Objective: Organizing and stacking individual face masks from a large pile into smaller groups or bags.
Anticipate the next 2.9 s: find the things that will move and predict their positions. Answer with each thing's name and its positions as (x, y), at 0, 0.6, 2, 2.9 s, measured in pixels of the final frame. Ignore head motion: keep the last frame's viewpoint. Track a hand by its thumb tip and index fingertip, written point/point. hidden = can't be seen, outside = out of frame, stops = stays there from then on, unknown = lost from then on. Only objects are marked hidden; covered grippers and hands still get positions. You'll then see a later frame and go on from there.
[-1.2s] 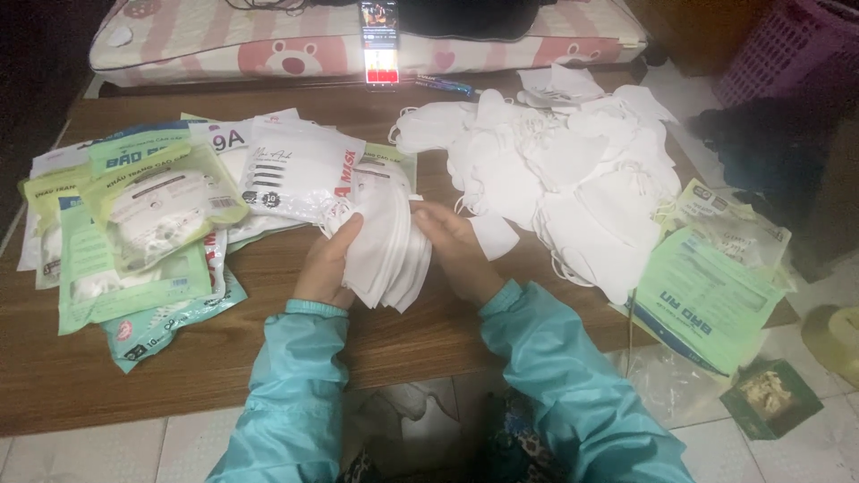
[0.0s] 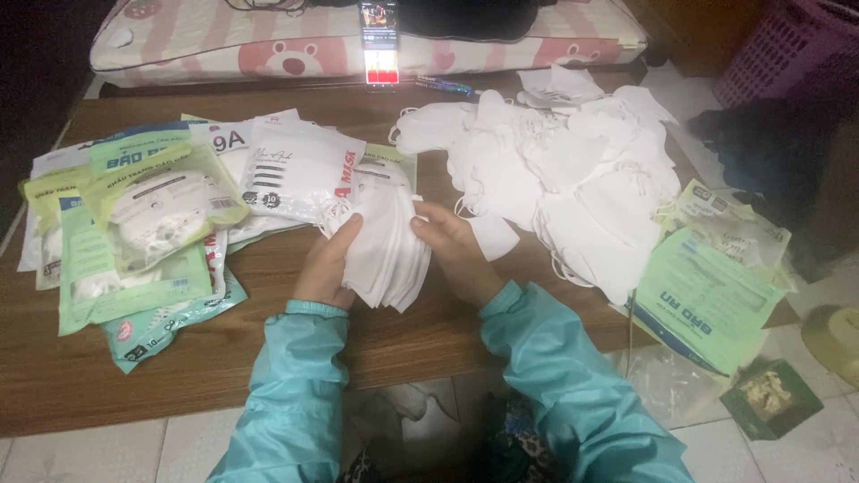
stack of white face masks: (384, 246) (384, 247) (392, 259) (408, 255)
left hand: (354, 218)/(360, 214) (356, 218)/(360, 214) (400, 249)/(375, 211) (406, 267)/(385, 240)
right hand: (416, 217)/(405, 202) (413, 220)/(404, 199) (410, 259)/(407, 222) (401, 262)/(409, 244)

